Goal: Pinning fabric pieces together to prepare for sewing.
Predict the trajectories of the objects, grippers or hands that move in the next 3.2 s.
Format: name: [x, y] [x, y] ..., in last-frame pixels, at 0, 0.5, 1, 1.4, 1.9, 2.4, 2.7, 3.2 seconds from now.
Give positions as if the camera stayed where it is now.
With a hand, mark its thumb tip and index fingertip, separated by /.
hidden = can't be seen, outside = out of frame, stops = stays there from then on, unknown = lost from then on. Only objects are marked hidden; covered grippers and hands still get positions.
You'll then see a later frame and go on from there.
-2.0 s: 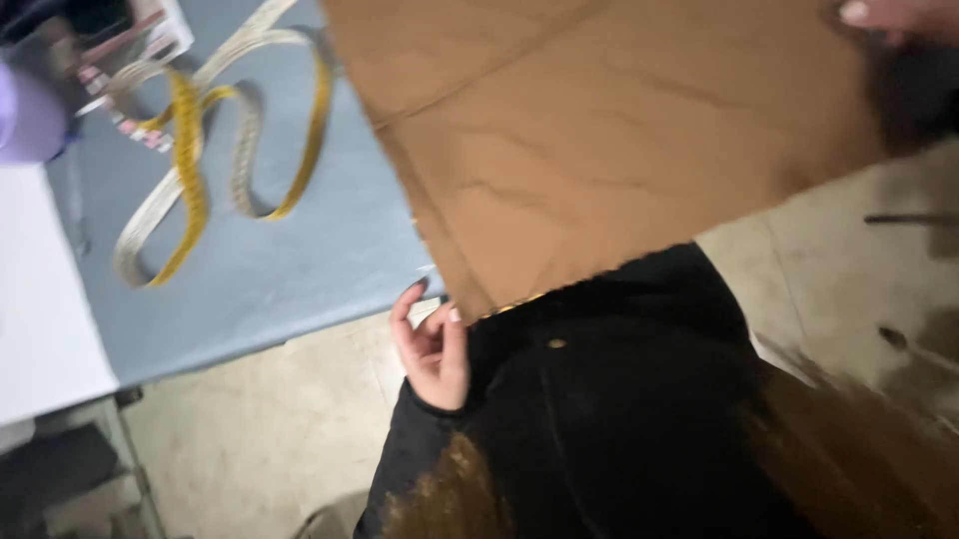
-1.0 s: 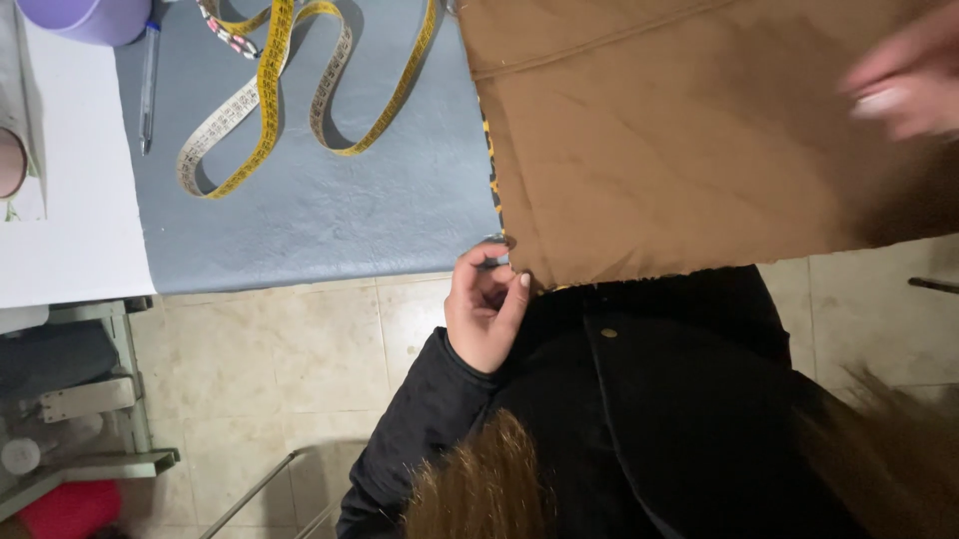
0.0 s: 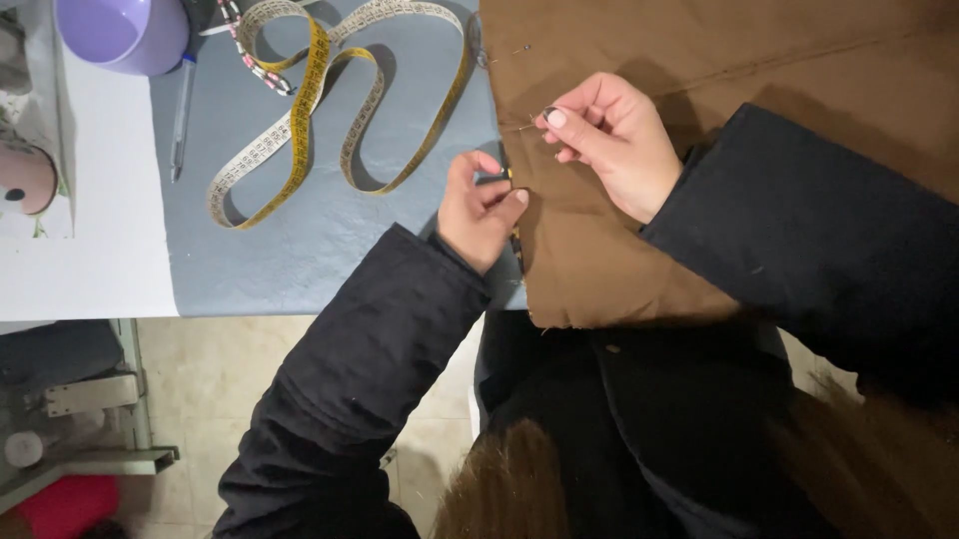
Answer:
brown fabric piece: [712, 112] [718, 117] [724, 126] [718, 131] [714, 131] [718, 136] [716, 136] [733, 118]
yellow leopard-print fabric piece: [512, 202] [524, 260] [525, 178] [525, 180] stops
sewing pin: [532, 124] [560, 166] [576, 219] [565, 225] [550, 239] [568, 239] [569, 242] [570, 225]
left hand: [524, 199]/[497, 171] [527, 228]/[512, 187] [559, 254]/[554, 218] [554, 255]/[552, 207] [554, 260]/[553, 208] [548, 250]/[543, 217] [543, 253]/[544, 222] [534, 261]/[543, 225]
right hand: [560, 118]/[563, 115] [589, 159]/[593, 158] [585, 197]/[593, 191] [581, 229]/[597, 222] [568, 242]/[576, 232] [588, 242]/[586, 231] [584, 243]/[591, 235] [585, 240]/[576, 213]

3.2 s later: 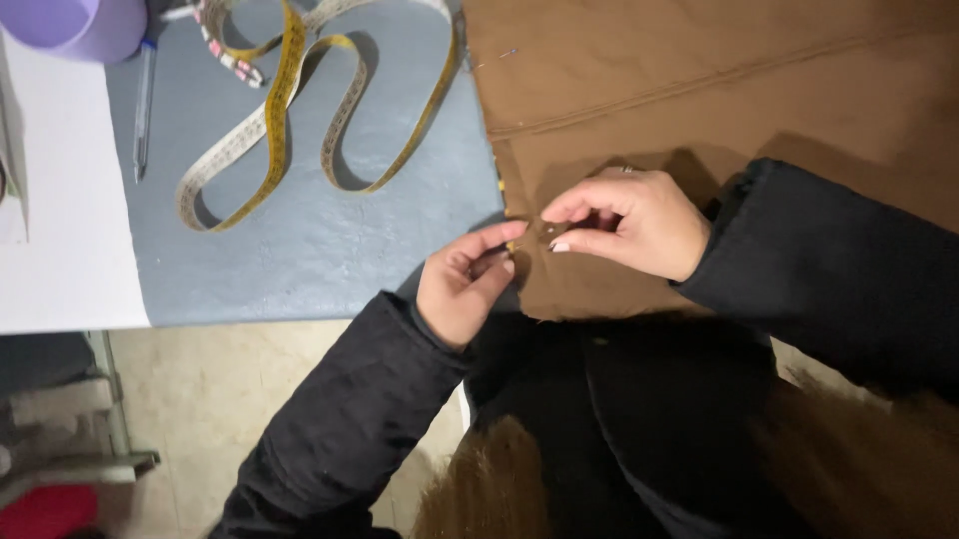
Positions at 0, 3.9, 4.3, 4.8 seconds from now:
brown fabric piece: [704, 120] [714, 68] [744, 28] [756, 21]
yellow leopard-print fabric piece: [502, 192] outside outside outside
left hand: [512, 267]/[520, 230] [527, 76]/[526, 14] [534, 78]/[528, 11] [531, 70]/[525, 8]
right hand: [561, 245]/[551, 218] outside [563, 15]/[572, 18] [561, 24]/[581, 20]

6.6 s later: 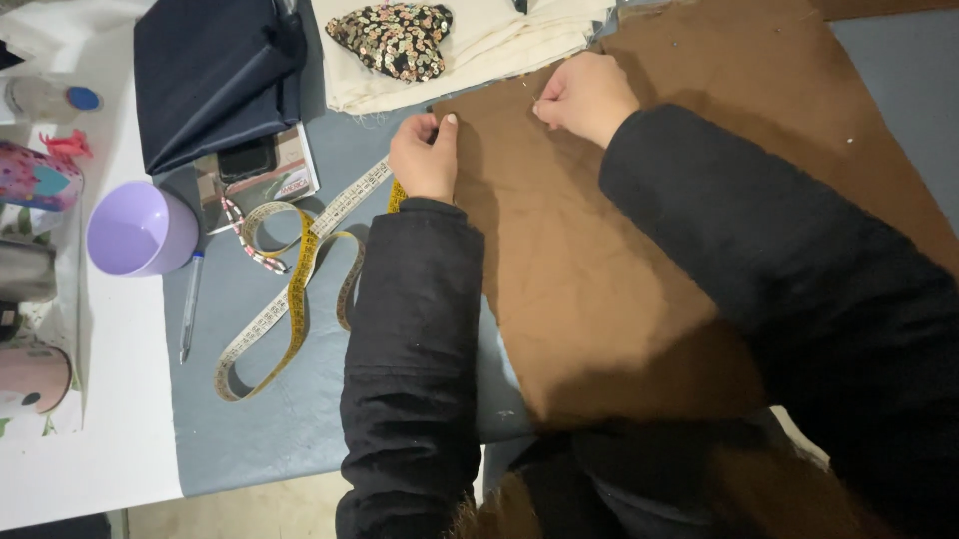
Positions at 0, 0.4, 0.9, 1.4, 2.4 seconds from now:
brown fabric piece: [644, 232] [655, 218] [645, 225] [665, 221] [654, 234]
yellow leopard-print fabric piece: [430, 112] [426, 108] hidden hidden [501, 99]
sewing pin: [526, 82] [657, 5] [760, 5] [836, 6] hidden
left hand: [450, 116]/[436, 125] [443, 113]/[431, 123] [439, 119]/[425, 126] [446, 124]/[428, 127] [472, 161]/[473, 149]
right hand: [540, 104]/[546, 107] [656, 24]/[659, 28] [697, 6]/[697, 17] [851, 19]/[857, 15] [675, 81]/[681, 74]

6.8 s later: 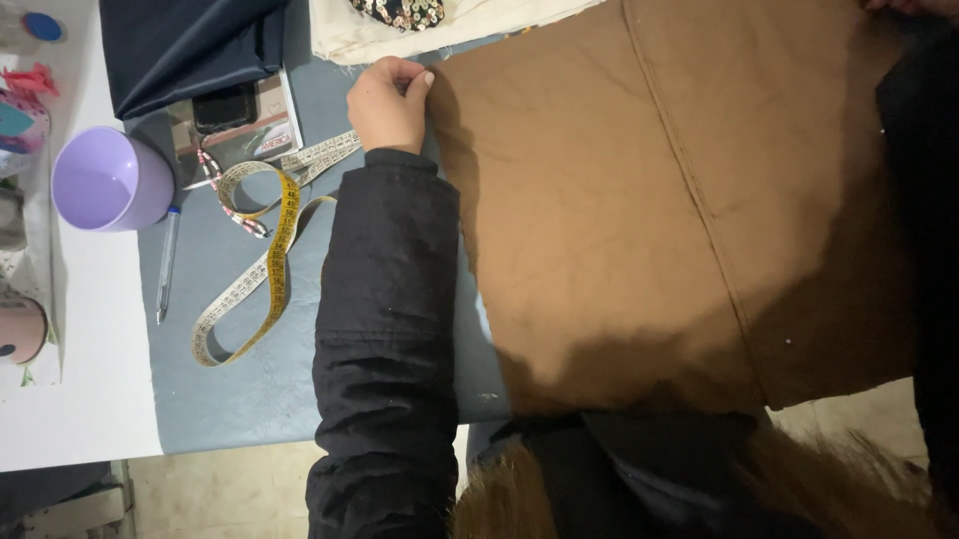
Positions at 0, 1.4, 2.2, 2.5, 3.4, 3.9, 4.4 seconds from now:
brown fabric piece: [674, 195] [638, 208] [626, 215] [617, 219] stops
left hand: [426, 74]/[416, 74] [522, 102]/[507, 47] [518, 58]/[507, 31] [516, 51]/[509, 27] [527, 56]/[513, 37] [528, 47]/[523, 54] [529, 33]/[518, 53]

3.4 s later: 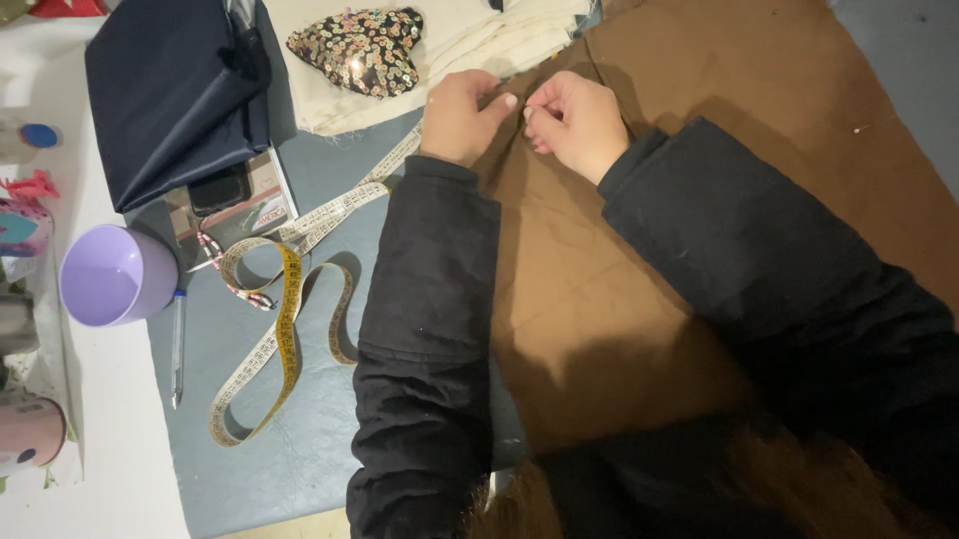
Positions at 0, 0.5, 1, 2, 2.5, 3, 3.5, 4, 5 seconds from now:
brown fabric piece: [629, 262] [632, 261] [635, 259] [657, 240] [687, 264] [669, 289] [636, 243] stops
left hand: [515, 103]/[498, 86] [515, 94]/[510, 100] [514, 81]/[504, 101] [432, 171]/[397, 132] [454, 265]/[415, 219] [489, 306]/[463, 274] [499, 313]/[485, 281] [503, 310]/[486, 288] [482, 301]/[488, 307]

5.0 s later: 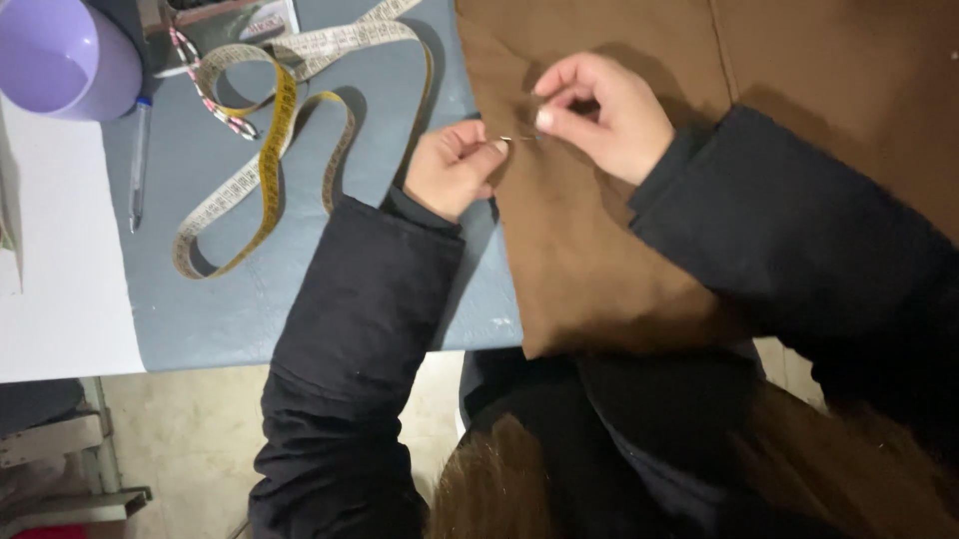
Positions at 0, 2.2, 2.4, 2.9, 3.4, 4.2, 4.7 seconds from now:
brown fabric piece: [697, 112] [636, 125] [625, 118] [621, 117] [634, 190] [655, 162] [641, 175]
sewing pin: hidden hidden hidden hidden [519, 83] [545, 252] [526, 278]
left hand: [501, 141]/[506, 150] [540, 313]/[549, 284] [556, 308]/[564, 282] [551, 304]/[560, 275] [517, 303]/[497, 276] [502, 310]/[515, 303] [527, 303]/[530, 282]

